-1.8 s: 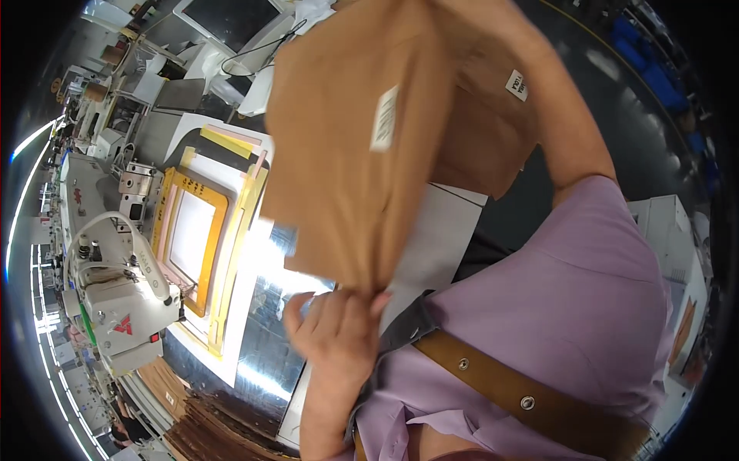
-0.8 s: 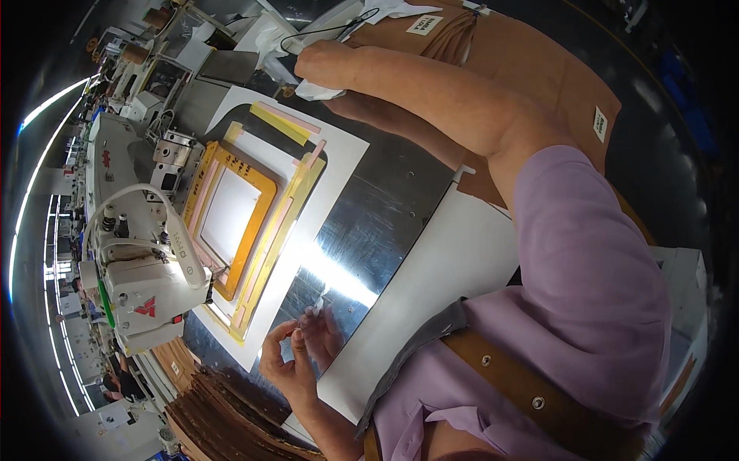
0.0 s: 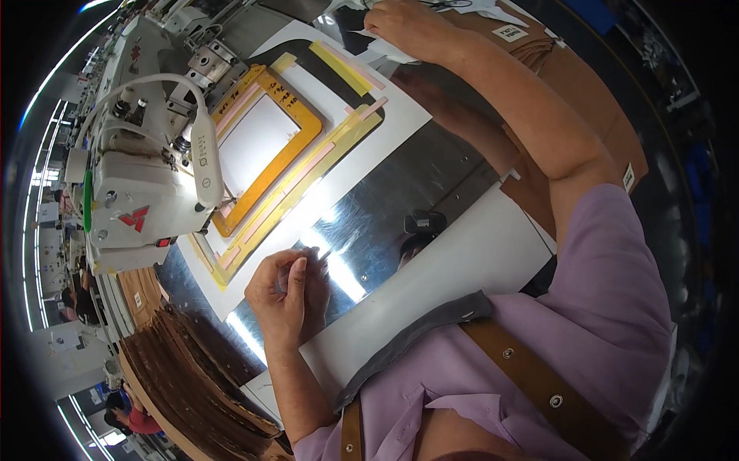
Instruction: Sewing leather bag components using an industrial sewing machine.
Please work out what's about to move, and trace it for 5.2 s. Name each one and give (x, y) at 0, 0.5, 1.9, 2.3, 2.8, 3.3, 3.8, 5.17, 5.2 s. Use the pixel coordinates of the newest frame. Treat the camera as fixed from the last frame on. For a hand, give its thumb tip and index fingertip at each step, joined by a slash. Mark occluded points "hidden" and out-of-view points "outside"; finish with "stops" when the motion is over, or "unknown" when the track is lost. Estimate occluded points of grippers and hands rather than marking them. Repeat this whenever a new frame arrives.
large plain brown panel: hidden hidden hidden hidden hidden hidden (166, 418) (253, 326) (275, 319)
translucent white plastic strip: (372, 52) (344, 89) (344, 89) (344, 89) (344, 80) (366, 64) hidden hidden hidden
white template board with yellow tape: (303, 190) (290, 188) (286, 197) (284, 199) (293, 189) (284, 205) (263, 244) stops
left hand: (301, 259)/(296, 255) (275, 213)/(279, 219) (310, 236)/(258, 202) (309, 231)/(255, 205) (302, 229)/(250, 206) (251, 279)/(224, 268) (160, 424)/(156, 424) (282, 387)/(280, 383) (325, 377)/(323, 372)
right hand: (373, 34)/(373, 28) (333, 189)/(315, 174) (334, 211)/(314, 145) (337, 209)/(318, 143) (345, 174)/(338, 119) (387, 67)/(396, 63) (406, 60)/(399, 51) (332, 201)/(327, 198) (324, 198)/(319, 197)

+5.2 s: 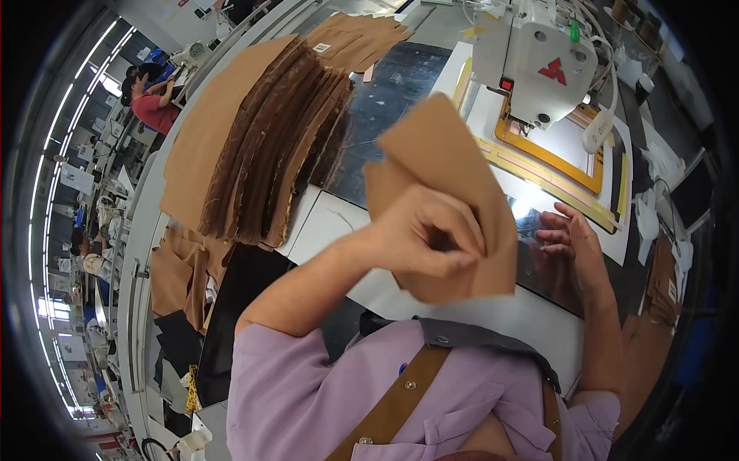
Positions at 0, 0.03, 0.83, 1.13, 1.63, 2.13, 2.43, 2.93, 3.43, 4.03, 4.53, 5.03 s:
large plain brown panel: (450, 190) (456, 209) (522, 279) (554, 326) (515, 262) (520, 245) (524, 214) (556, 148) (582, 147) stops
left hand: (456, 249)/(455, 245) (478, 283)/(478, 279) (523, 227)/(523, 222) (524, 309)/(518, 290) (474, 166)/(474, 161) (472, 130)/(467, 124) (458, 95)/(458, 83) (474, 93)/(466, 79) (461, 124)/(450, 94) (449, 146)/(434, 112) (446, 141)/(436, 108) (444, 142)/(437, 105)
right hand: (568, 224)/(555, 216) (569, 218)/(553, 209) (625, 307)/(630, 278) (656, 349)/(667, 319) (594, 231)/(598, 233) (593, 205)/(599, 217) (597, 168)/(602, 183) (604, 114)/(609, 118) (655, 194)/(666, 191) (667, 212)/(682, 222) (663, 215)/(678, 228) (633, 185)/(642, 181)

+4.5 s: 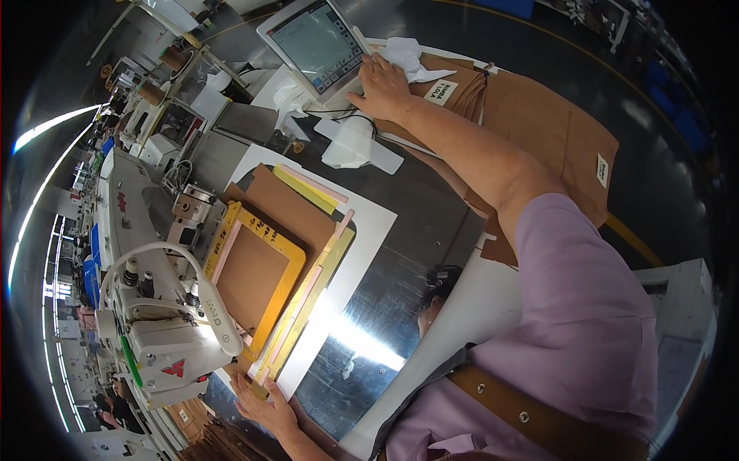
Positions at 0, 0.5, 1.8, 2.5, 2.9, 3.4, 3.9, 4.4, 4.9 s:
large plain brown panel: (256, 265) (256, 265) (259, 278) (254, 287) (253, 285) (269, 268) stops
white template board with yellow tape: (309, 297) (309, 297) (298, 315) (303, 320) (301, 321) (303, 314) (311, 306) stops
left hand: (265, 381)/(238, 376) (267, 380)/(235, 375) (272, 377)/(240, 374) (281, 375)/(252, 368) (279, 374)/(250, 368) (277, 379)/(254, 366) (275, 382)/(258, 370) stops
right hand: (351, 96)/(366, 69) (300, 180)/(297, 160) (351, 243)/(319, 217) (362, 234)/(329, 206) (368, 240)/(336, 214) (374, 238)/(339, 215) (368, 245)/(340, 206) (364, 245)/(339, 207) (367, 247)/(341, 212)

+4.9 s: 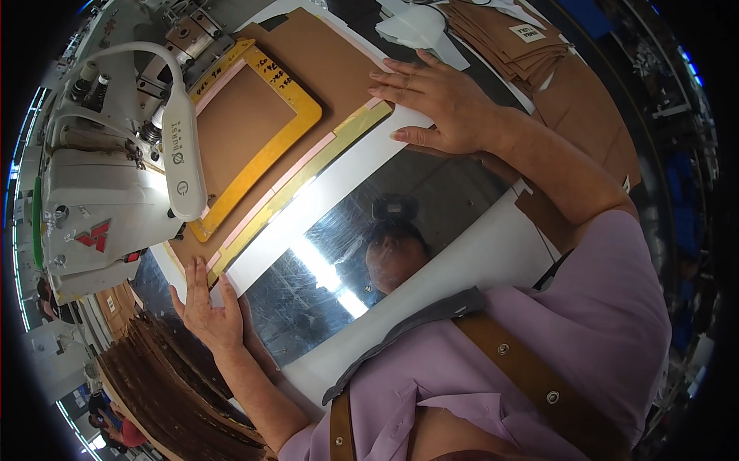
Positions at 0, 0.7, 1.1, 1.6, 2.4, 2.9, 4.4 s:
large plain brown panel: (252, 124) (250, 135) (252, 134) (341, 107) stops
small brown pocket piece with label: (508, 35) (508, 35) (508, 35) (502, 29) (498, 29) (424, 116) (263, 146)
left hand: (218, 278)/(199, 260) (221, 278)/(202, 261) (206, 279)/(201, 273) (214, 290)/(206, 287) (239, 289)/(231, 284) (285, 249)/(272, 210) (171, 186)/(167, 181)
right hand: (393, 135)/(378, 87) (400, 127)/(381, 85) (395, 125)/(381, 87) (511, 61)/(513, 52) (504, 55)/(509, 50) (432, 200)/(437, 189) (247, 100)/(250, 94)

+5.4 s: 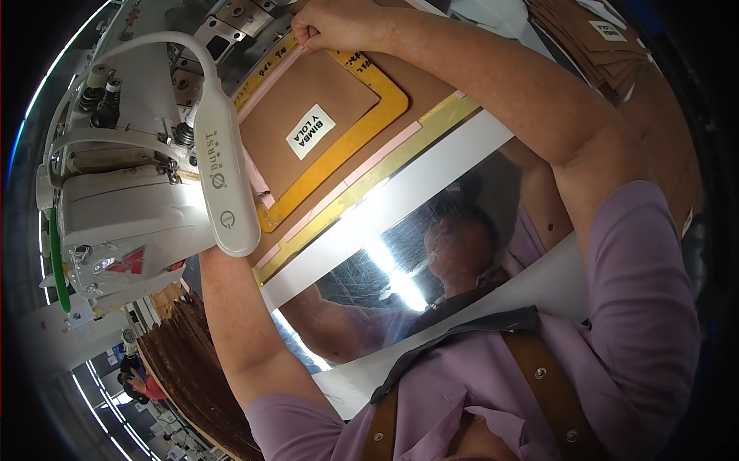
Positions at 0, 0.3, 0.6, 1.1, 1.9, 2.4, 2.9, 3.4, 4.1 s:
small brown pocket piece with label: (300, 121) (305, 122) (300, 125) (285, 154) (289, 166) (286, 149) (284, 133) (277, 133) (264, 142)
left hand: (222, 143)/(217, 139) (231, 140)/(227, 137) (228, 134)/(225, 131) (222, 134)/(215, 133) (234, 209)/(219, 194) (302, 215)/(277, 184) (300, 212)/(278, 188) (292, 216)/(280, 200) (330, 206)/(287, 182)
right hand: (307, 50)/(312, 42) (311, 47)/(319, 43) (307, 39)/(312, 46) (265, 137)/(256, 121) (252, 158)/(243, 127) (262, 149)/(245, 120) (281, 122)/(263, 95) (275, 132)/(256, 105) (278, 133)/(260, 103)

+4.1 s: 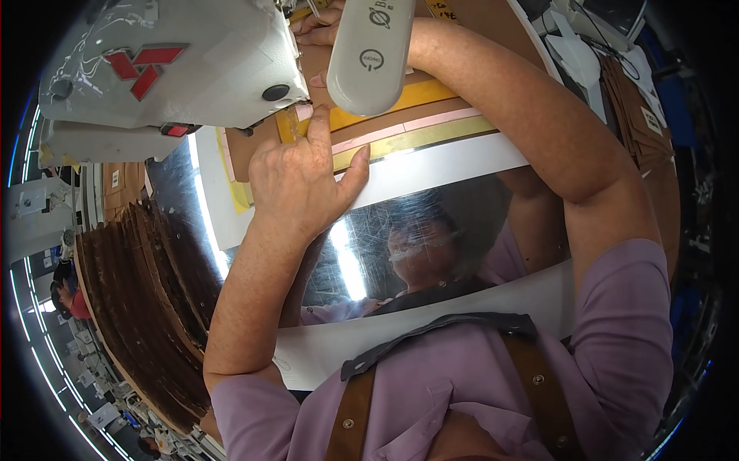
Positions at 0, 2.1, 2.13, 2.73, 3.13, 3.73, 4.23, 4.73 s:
small brown pocket piece with label: (318, 63) (352, 127) (353, 129) (364, 168) (372, 180) (399, 130) (398, 129) (389, 138)
left hand: (359, 153)/(325, 110) (345, 215)/(329, 152) (346, 219)/(331, 155) (363, 263)/(343, 198) (378, 200)/(350, 143) (381, 183)/(352, 116) (402, 185)/(359, 114) (398, 186)/(364, 116)
right hand: (331, 63)/(325, 30) (347, 97)/(330, 76) (349, 98)/(331, 78) (350, 145)/(332, 114) (362, 161)/(344, 125) (440, 138)/(450, 84) (432, 145)/(445, 87) (398, 157)/(403, 91)

